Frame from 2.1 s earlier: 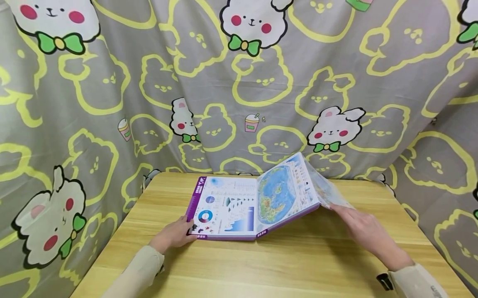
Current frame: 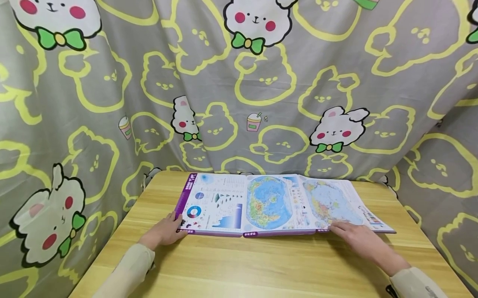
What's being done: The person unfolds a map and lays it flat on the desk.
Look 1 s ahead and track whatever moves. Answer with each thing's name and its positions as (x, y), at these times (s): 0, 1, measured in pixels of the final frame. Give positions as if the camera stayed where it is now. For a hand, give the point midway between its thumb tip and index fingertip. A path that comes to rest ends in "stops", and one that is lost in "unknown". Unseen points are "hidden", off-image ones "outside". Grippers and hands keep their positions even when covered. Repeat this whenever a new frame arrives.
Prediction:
right hand: (339, 234) (331, 243)

